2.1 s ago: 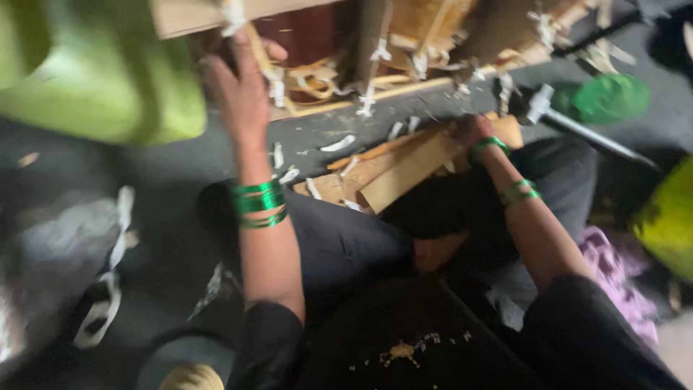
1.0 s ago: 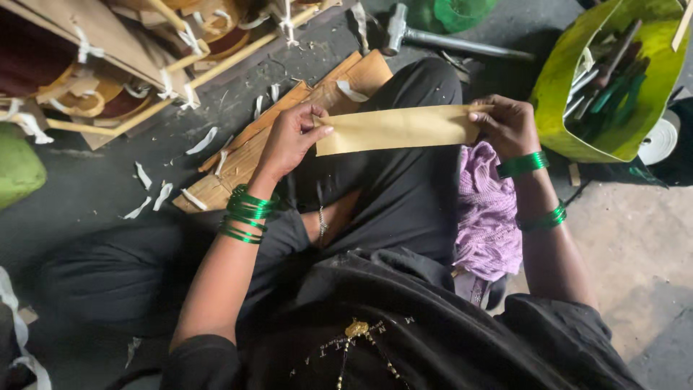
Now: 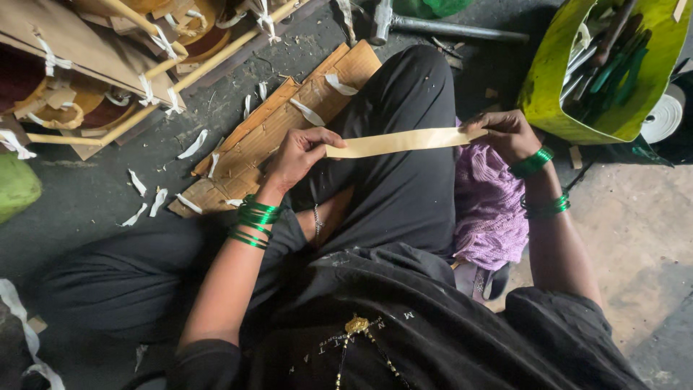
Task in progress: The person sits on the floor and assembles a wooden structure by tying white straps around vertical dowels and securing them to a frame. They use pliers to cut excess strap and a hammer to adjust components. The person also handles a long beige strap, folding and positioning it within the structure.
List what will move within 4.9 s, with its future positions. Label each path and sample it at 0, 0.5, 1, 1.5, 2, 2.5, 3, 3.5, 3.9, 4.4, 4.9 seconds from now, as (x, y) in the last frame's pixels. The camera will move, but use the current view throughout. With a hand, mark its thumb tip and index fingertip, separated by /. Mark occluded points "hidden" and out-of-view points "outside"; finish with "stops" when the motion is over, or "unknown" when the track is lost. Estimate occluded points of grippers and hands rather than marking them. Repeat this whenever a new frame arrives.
long beige strap: (401, 141) (415, 143) (341, 120) (358, 187) (353, 204) (304, 165) (300, 183) (285, 168) (267, 168) (252, 140) outside
left hand: (329, 147)/(340, 144) (366, 148)/(367, 144) (286, 180)/(288, 164) (306, 234)/(306, 220) (292, 236)/(298, 225) (251, 176)/(261, 154) (243, 156)/(244, 131) (243, 134)/(251, 132) (234, 133)/(227, 109) (215, 105)/(170, 63) outside
right hand: (478, 134)/(471, 129) (475, 131)/(478, 125) outside outside outside (313, 188)/(278, 150) (268, 166)/(269, 173) (265, 169)/(264, 173) (281, 147)/(256, 141) (257, 82)/(213, 42) outside

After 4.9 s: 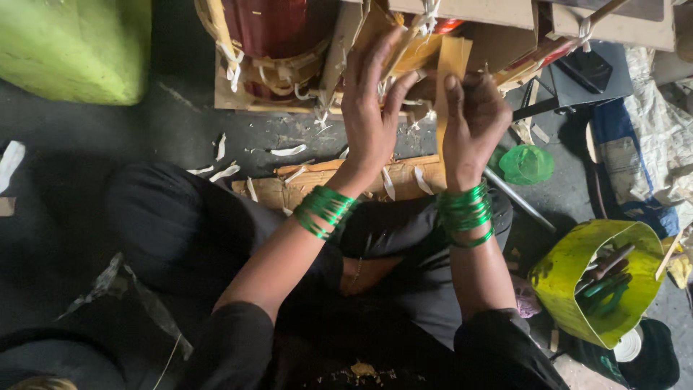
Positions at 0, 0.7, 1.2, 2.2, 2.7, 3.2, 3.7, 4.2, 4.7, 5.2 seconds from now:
long beige strap: (445, 103) (447, 109) (453, 102) (455, 112) (450, 103) (562, 122) (575, 109) (580, 79) (577, 89) (491, 122)
left hand: (411, 72)/(392, 37) (431, 34)/(406, 10) (435, 51)/(408, 18) (422, 35)/(407, 12) (417, 32)/(407, 20) (403, 43)/(404, 37) (410, 48)/(408, 47) (420, 61)/(412, 44) (439, 51)/(417, 39) (436, 61)/(435, 54)
right hand: (449, 81)/(453, 91) (453, 84)/(461, 70) (463, 65)/(469, 49) (453, 34)/(445, 38) (443, 33)/(436, 37) (467, 45)/(466, 30) (473, 52)/(474, 42) (475, 56)/(467, 43) (463, 66)/(458, 62) (379, 69)/(400, 49)

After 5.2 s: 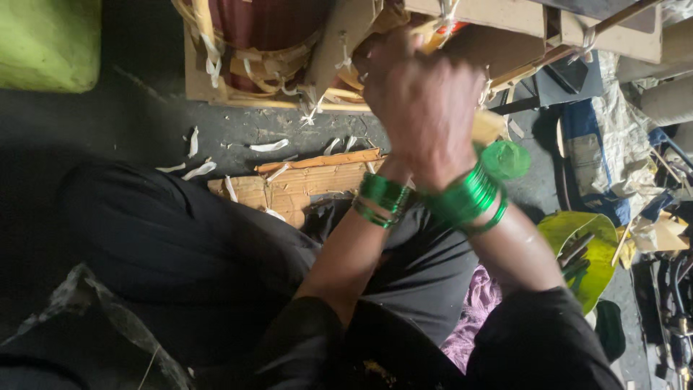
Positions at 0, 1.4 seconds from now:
long beige strap: (487, 125) (318, 47)
left hand: (431, 56)/(428, 48) (392, 28)/(381, 22)
right hand: (377, 66)/(400, 44) (415, 55)/(427, 18)

